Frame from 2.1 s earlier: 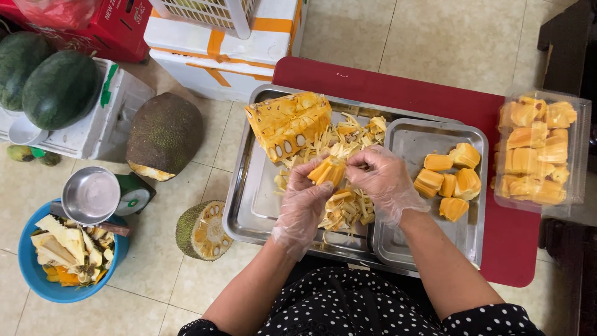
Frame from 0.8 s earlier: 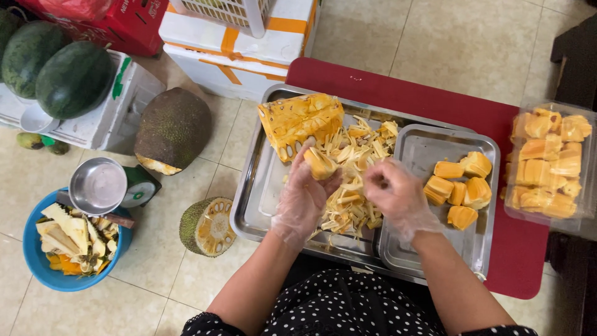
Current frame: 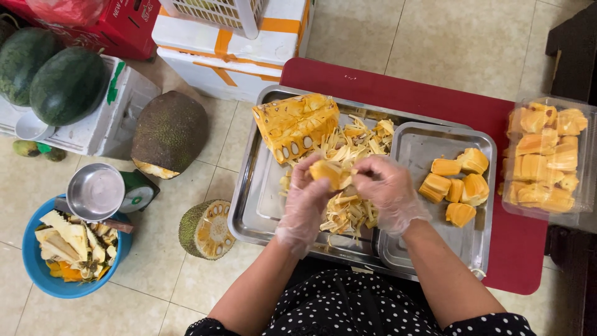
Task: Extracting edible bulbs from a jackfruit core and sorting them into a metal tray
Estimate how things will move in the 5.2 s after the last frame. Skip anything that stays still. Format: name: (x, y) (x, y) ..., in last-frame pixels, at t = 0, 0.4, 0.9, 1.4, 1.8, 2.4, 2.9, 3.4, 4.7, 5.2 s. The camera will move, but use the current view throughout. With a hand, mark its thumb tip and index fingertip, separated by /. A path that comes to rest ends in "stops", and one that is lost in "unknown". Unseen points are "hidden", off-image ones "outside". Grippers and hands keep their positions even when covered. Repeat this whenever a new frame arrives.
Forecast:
yellow jackfruit bulb: (326, 174) (319, 174) (327, 173) (336, 180) (332, 179) (328, 178) (335, 179) (337, 182) stops
left hand: (329, 180)/(320, 155) (307, 168)/(317, 160) (317, 169)/(317, 159) (333, 179)/(329, 162) (328, 175)/(333, 157) (317, 185)/(322, 154) (336, 193)/(332, 160) (339, 192)/(338, 163) (344, 195)/(342, 167) (350, 193)/(344, 166)
right hand: (352, 176)/(351, 171) (369, 176)/(368, 171) (338, 184)/(344, 169) (350, 181)/(352, 181) (354, 182)/(356, 184) (346, 186)/(347, 175) (345, 179)/(350, 180) (349, 178)/(352, 183) (356, 176)/(357, 183) (359, 174)/(357, 174)

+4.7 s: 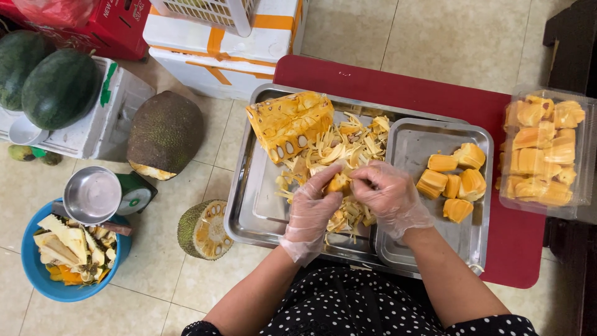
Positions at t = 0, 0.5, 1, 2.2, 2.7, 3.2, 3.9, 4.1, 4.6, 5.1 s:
yellow jackfruit bulb: (338, 183) (337, 181) (318, 175) (321, 176) (326, 179) (329, 181) (335, 185) (337, 186) (336, 202) (304, 176)
left hand: (340, 195)/(337, 167) (345, 192)/(339, 165) (311, 173)/(310, 155) (313, 169)/(311, 157) (322, 174)/(316, 161) (328, 173)/(321, 161) (334, 179)/(327, 168) (334, 180)/(332, 166) (337, 192)/(344, 180) (296, 166)/(316, 155)
right hand: (351, 176)/(352, 182) (354, 173)/(352, 173) (361, 181)/(361, 177) (351, 183)/(356, 188) (346, 181)/(345, 174) (349, 190)/(344, 173) (355, 187)/(349, 182) (357, 193)/(352, 185) (373, 163)/(370, 160) (351, 182)/(349, 177)

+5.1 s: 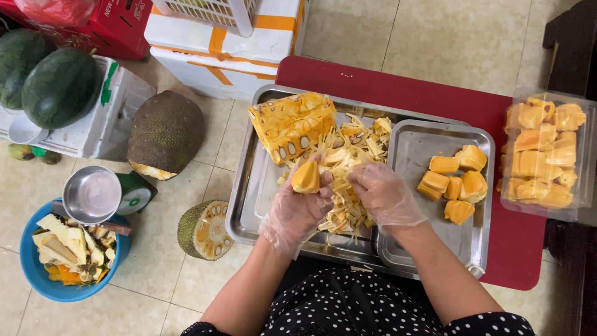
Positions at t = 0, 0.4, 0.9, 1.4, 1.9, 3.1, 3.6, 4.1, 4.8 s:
yellow jackfruit bulb: (306, 177) (301, 172) (319, 174) (309, 176) (371, 197) (432, 208) stops
yellow jackfruit bulb with pale fibers: hidden hidden hidden hidden hidden (305, 173) (305, 173) (300, 179) (292, 186)
thin curled jackfruit fiber: (475, 269) (475, 269) (475, 269) (475, 269) (475, 269) (479, 267) (462, 262) hidden hidden
left hand: (299, 167)/(319, 156) (289, 166)/(305, 153) (306, 166)/(316, 153) (296, 170)/(303, 155) (374, 202)/(372, 179) (294, 178)/(285, 164) (293, 182)/(288, 169) (327, 186)/(312, 172) (297, 194)/(286, 182)
right hand: (354, 183)/(351, 179) (344, 196)/(346, 158) (367, 207)/(368, 171) (387, 212)/(391, 186) (370, 216)/(380, 197) (488, 261)/(484, 256) (471, 266)/(470, 266) (343, 208)/(336, 184) (342, 176)/(348, 182)

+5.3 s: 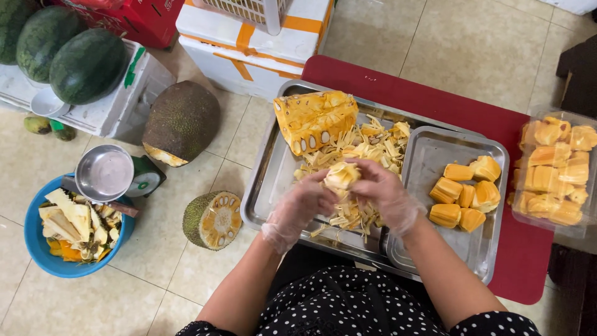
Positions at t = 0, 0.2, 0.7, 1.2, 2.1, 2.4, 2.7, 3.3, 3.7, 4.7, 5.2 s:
yellow jackfruit bulb with pale fibers: (341, 176) (347, 176) (321, 180) (338, 189) (359, 179) (363, 182) (365, 182) (353, 180) (357, 190) (356, 197) (360, 218)
left hand: (328, 194)/(339, 170) (352, 207)/(337, 166) (313, 181)/(328, 170) (333, 186)/(332, 177) (376, 199)/(365, 167) (374, 202)/(367, 169) (382, 205)/(371, 170) (364, 207)/(353, 135) (362, 219)/(353, 146) (357, 230)/(358, 147) (353, 251)/(380, 161)
right hand: (349, 188)/(347, 160) (363, 177)/(356, 166) (368, 170)/(370, 175) (350, 184)/(348, 174) (383, 184)/(379, 175) (381, 184)/(379, 176) (382, 185)/(379, 177) (390, 162)/(388, 155) (369, 184)/(359, 174) (377, 185)/(368, 178) (377, 214)/(369, 209)

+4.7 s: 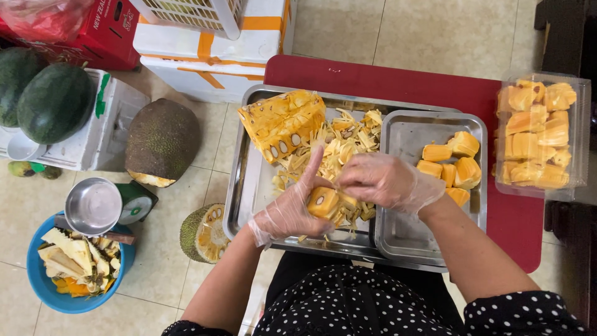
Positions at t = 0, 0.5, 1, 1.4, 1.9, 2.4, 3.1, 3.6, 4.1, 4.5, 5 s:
yellow jackfruit bulb with pale fibers: (324, 202) (329, 224) (332, 221) (321, 193) (326, 195) (317, 184) (320, 186) (327, 190) (336, 193) (327, 183) (321, 177)
left hand: (331, 235)/(319, 150) (325, 260)/(341, 162) (330, 261)/(340, 156) (332, 219)/(301, 138) (339, 224)/(304, 143) (306, 191)/(324, 164) (311, 200)/(329, 169) (322, 207)/(340, 170) (337, 209)/(351, 178) (339, 202)/(335, 166) (334, 190)/(332, 158)
right hand: (342, 187)/(332, 181) (345, 217)/(336, 213) (355, 193)/(352, 193) (351, 209)/(340, 176) (345, 187)/(340, 172) (359, 178)/(359, 169) (333, 193)/(336, 180) (341, 185)/(345, 189) (364, 187)/(364, 183) (362, 175)/(362, 176) (360, 175)/(374, 176)

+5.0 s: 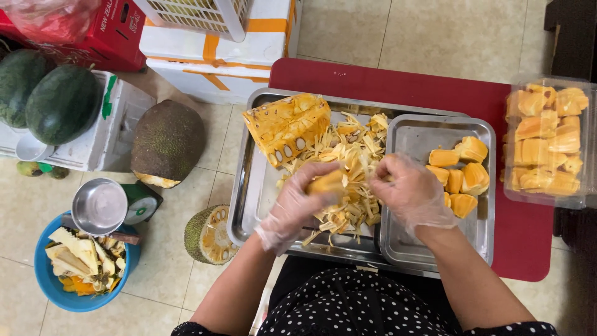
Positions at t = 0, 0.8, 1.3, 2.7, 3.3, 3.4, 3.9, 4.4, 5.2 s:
yellow jackfruit bulb with pale fibers: (326, 184) (326, 181) (327, 188) (326, 199) (323, 194) (324, 192) (316, 194) (290, 178) (321, 187)
left hand: (340, 197)/(338, 164) (325, 190)/(322, 154) (323, 194)/(329, 159) (313, 179)/(323, 178) (346, 211)/(324, 161) (338, 211)/(312, 156) (328, 221)/(303, 153) (303, 198)/(277, 151) (334, 210)/(322, 170)
right hand: (366, 181)/(380, 182) (340, 186)/(341, 185) (352, 197)/(348, 196) (337, 188)/(330, 178) (346, 174)/(347, 176) (351, 167)/(354, 170) (354, 170)/(353, 168) (341, 175)/(355, 184) (328, 189)/(334, 192)

